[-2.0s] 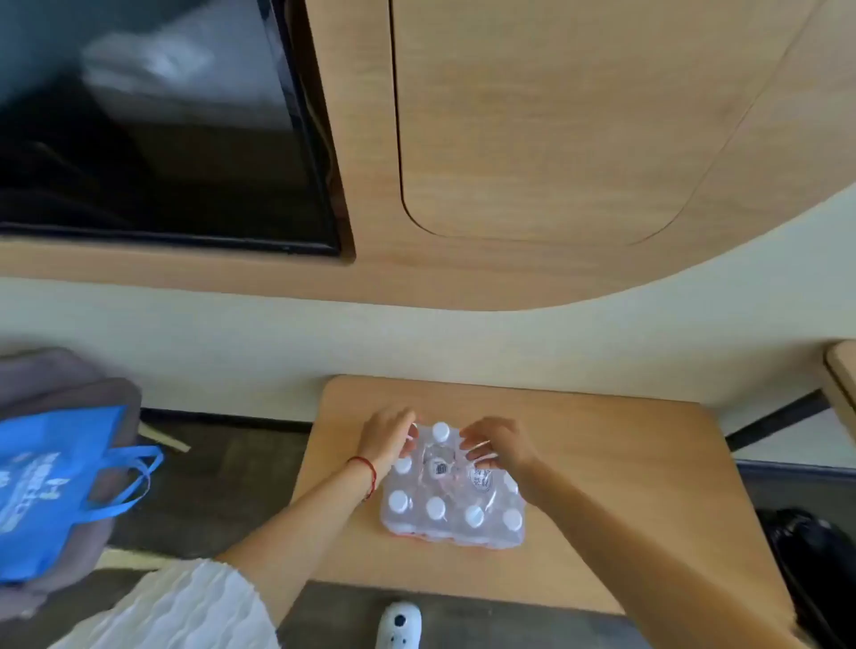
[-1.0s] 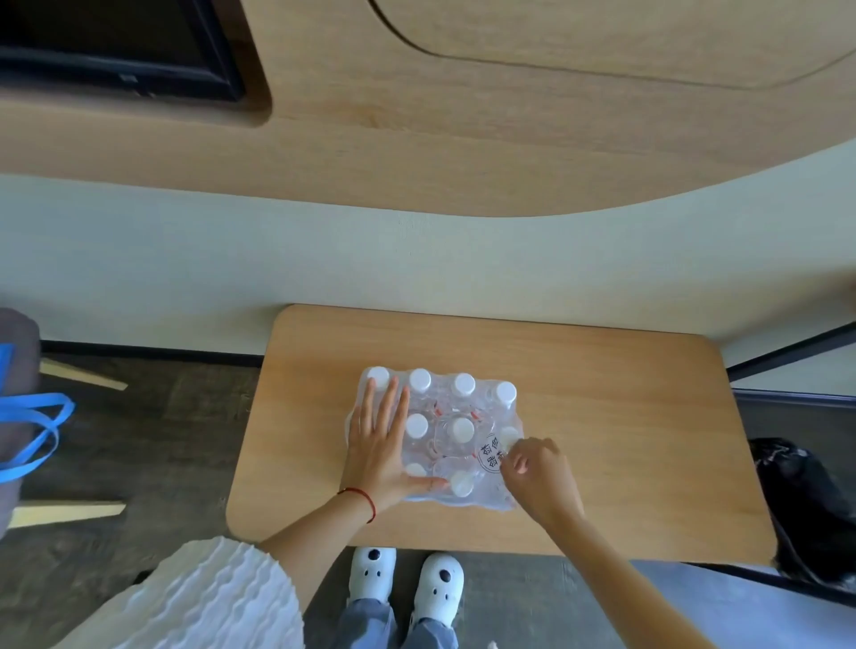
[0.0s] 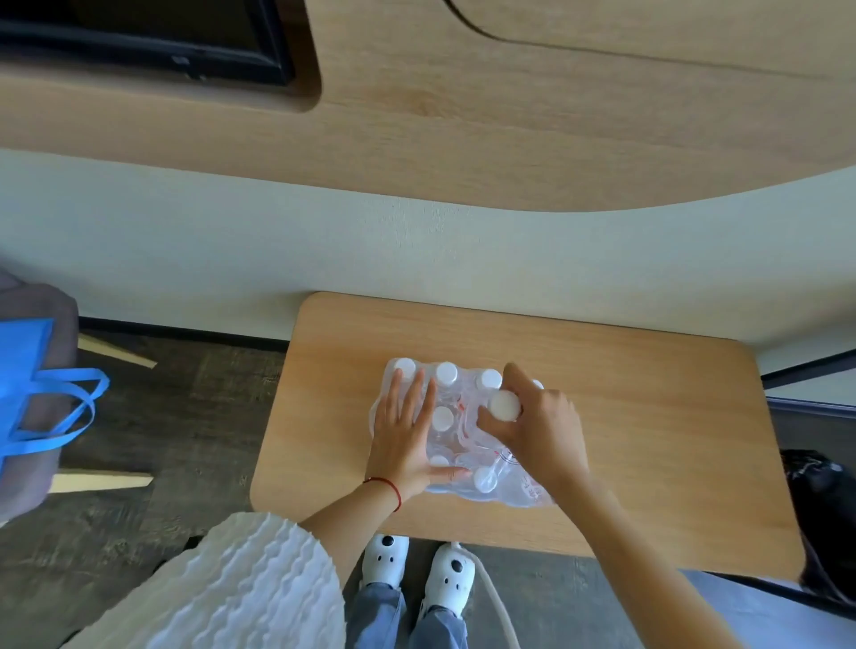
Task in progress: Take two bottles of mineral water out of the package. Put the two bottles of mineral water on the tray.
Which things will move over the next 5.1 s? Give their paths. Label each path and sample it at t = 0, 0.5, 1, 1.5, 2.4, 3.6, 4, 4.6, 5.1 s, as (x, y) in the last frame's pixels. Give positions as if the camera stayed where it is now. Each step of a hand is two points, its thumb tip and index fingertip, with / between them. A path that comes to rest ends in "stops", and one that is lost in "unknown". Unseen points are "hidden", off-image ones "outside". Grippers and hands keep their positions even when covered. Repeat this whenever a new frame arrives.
clear water bottle with white cap: (495, 431) (454, 391) (379, 394) (387, 388) (784, 482) hidden hidden hidden outside
clear water bottle with white cap: (441, 428) (440, 430) (439, 431) (446, 430) outside hidden hidden hidden hidden
left hand: (472, 468)/(430, 376) (492, 415)/(475, 347) (417, 410)/(411, 360) (425, 402)/(419, 356) outside unknown
right hand: (479, 411)/(507, 401) (440, 325)/(488, 326) (431, 439)/(435, 404) (434, 426)/(448, 396) outside unknown

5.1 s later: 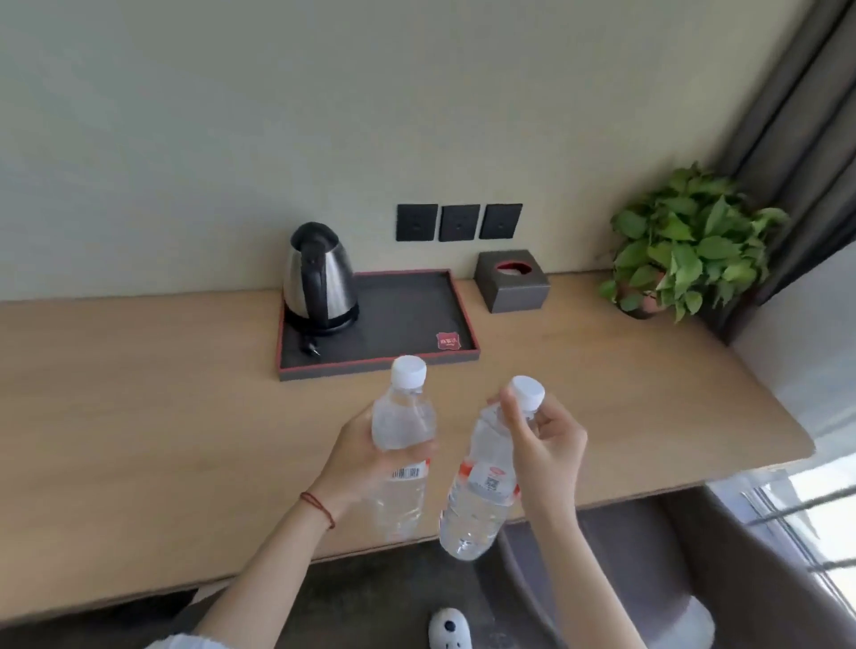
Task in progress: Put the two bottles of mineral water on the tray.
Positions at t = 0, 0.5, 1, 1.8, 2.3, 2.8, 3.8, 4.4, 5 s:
clear water bottle with white cap: (403, 452) (415, 386) (427, 381) (427, 375) (430, 366) (431, 363) (400, 255) (402, 252) (396, 249)
clear water bottle with white cap: (490, 471) (476, 372) (476, 369) (449, 296) (431, 252) (427, 246) stops
left hand: (436, 451)/(418, 417) (441, 394)/(414, 371) (452, 396)/(429, 363) (439, 344)/(432, 351) (436, 343)/(431, 352) (450, 351)/(435, 350) (403, 224)/(388, 224) (409, 236)/(401, 224) (405, 225)/(386, 215)
right hand: (504, 389)/(494, 404) (472, 338)/(470, 338) (468, 350)/(468, 343) (447, 261)/(462, 260) (428, 225)/(433, 213) (427, 219)/(427, 207) stops

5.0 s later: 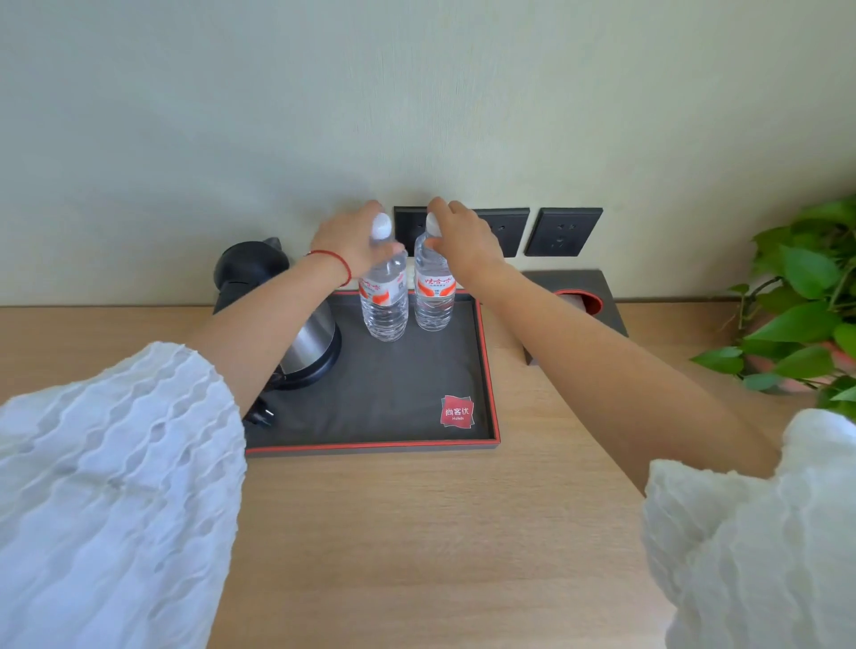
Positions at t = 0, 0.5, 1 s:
left hand: (398, 245)/(373, 225) (396, 231)/(385, 219) (407, 232)/(397, 213)

